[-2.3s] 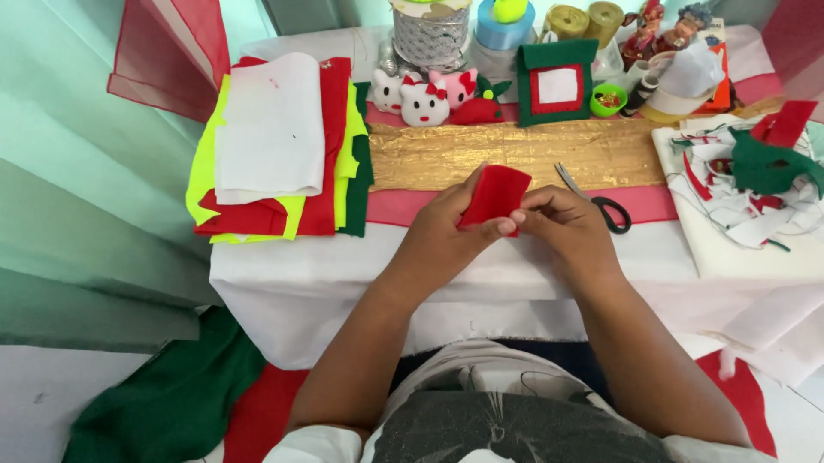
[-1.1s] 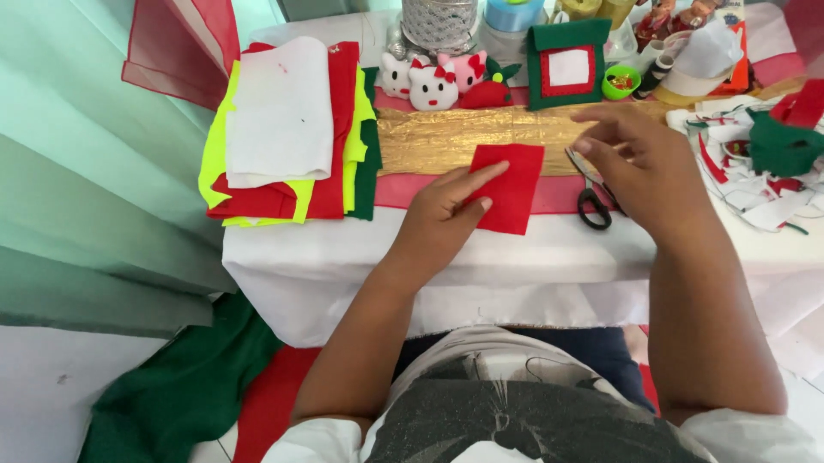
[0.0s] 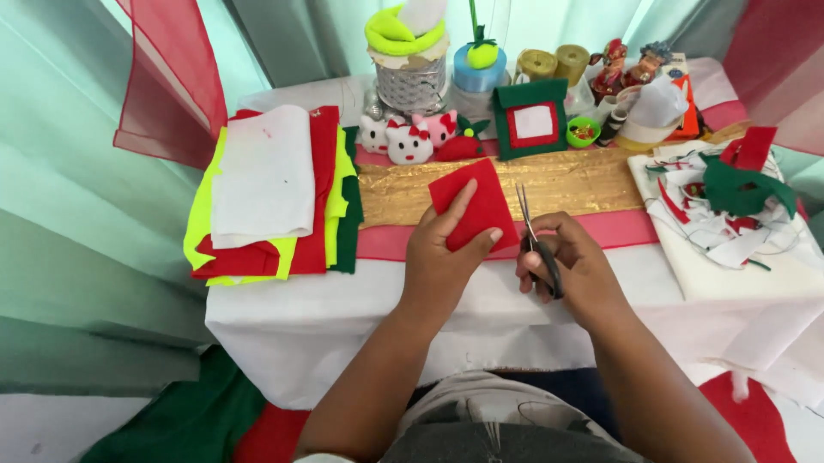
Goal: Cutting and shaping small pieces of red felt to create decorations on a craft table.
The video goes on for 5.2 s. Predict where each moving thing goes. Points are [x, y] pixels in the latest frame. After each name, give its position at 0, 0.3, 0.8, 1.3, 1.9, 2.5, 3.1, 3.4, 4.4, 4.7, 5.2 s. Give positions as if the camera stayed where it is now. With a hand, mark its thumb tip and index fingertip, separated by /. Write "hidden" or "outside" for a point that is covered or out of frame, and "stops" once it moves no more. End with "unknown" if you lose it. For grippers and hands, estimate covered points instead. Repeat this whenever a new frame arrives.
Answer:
red felt rectangle: [474, 207] [483, 213] [490, 219] [490, 225] [497, 231] [490, 240] [488, 249] [490, 247] [493, 248] [494, 247] [486, 242]
black-handled scissors: [536, 244] [534, 262] [539, 267] [539, 264] [544, 264] [547, 275] [536, 284] [542, 275] [541, 279] [543, 276] [575, 272]
left hand: [498, 231]/[472, 179] [509, 243]/[484, 181] [514, 254]/[490, 191] [512, 261]/[489, 198] [518, 266]/[494, 201] [510, 261]/[491, 205] [511, 259]/[491, 210] [512, 268]/[491, 211] [511, 269]/[491, 216] [512, 271]/[492, 217] [505, 264]/[483, 210]
right hand: [524, 257]/[526, 230] [525, 277]/[527, 251] [526, 280]/[531, 252] [523, 278]/[528, 247] [523, 274]/[530, 248] [531, 290]/[535, 259] [518, 294]/[525, 258] [523, 291]/[530, 256] [518, 287]/[526, 255] [517, 283]/[528, 255] [545, 280]/[555, 249]

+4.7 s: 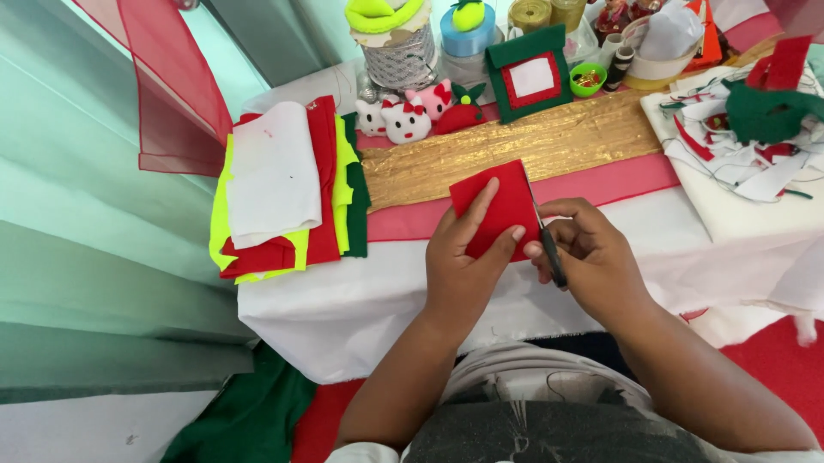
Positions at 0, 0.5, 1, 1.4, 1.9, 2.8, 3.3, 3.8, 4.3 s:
red felt rectangle: [496, 212] [486, 209] [446, 183] [453, 187] [456, 191] [461, 191] [465, 190] [466, 192] [470, 203]
black-handled scissors: [545, 235] [573, 228] [540, 262] [535, 268] [593, 193] [597, 178] stops
dark green felt scrap: [769, 112] [769, 112] [769, 112] [769, 112] [769, 112] [769, 112] [769, 112] [757, 100] [772, 111]
left hand: [517, 234]/[490, 182] [508, 228]/[479, 176] [488, 215]/[424, 156] [495, 218]/[432, 156] [475, 214]/[461, 175] [474, 209]/[464, 176] [481, 205]/[473, 175] [481, 205]/[477, 176] [477, 219]/[486, 186]
right hand: [528, 246]/[536, 216] [554, 239]/[562, 206] [526, 278]/[525, 234] [525, 285]/[518, 240] [591, 213]/[593, 164] [535, 200]/[538, 191] [818, 58]/[822, 65] [773, 91]/[775, 79] [580, 193]/[587, 170]

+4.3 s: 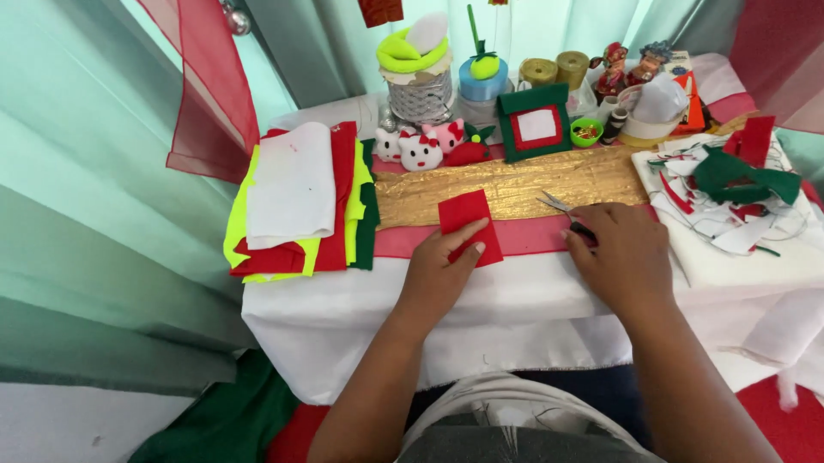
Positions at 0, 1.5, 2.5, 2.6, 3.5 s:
red felt rectangle: [470, 230] [467, 238] [494, 230] [494, 221] [471, 213]
left hand: [476, 245]/[486, 217] [468, 241]/[475, 203] [475, 232]/[465, 194] [476, 242]/[460, 195] [464, 236]/[460, 202]
right hand: [570, 233]/[578, 213] [576, 228]/[587, 209] [523, 216]/[520, 207] [531, 215]/[531, 205] [581, 237]/[595, 220]

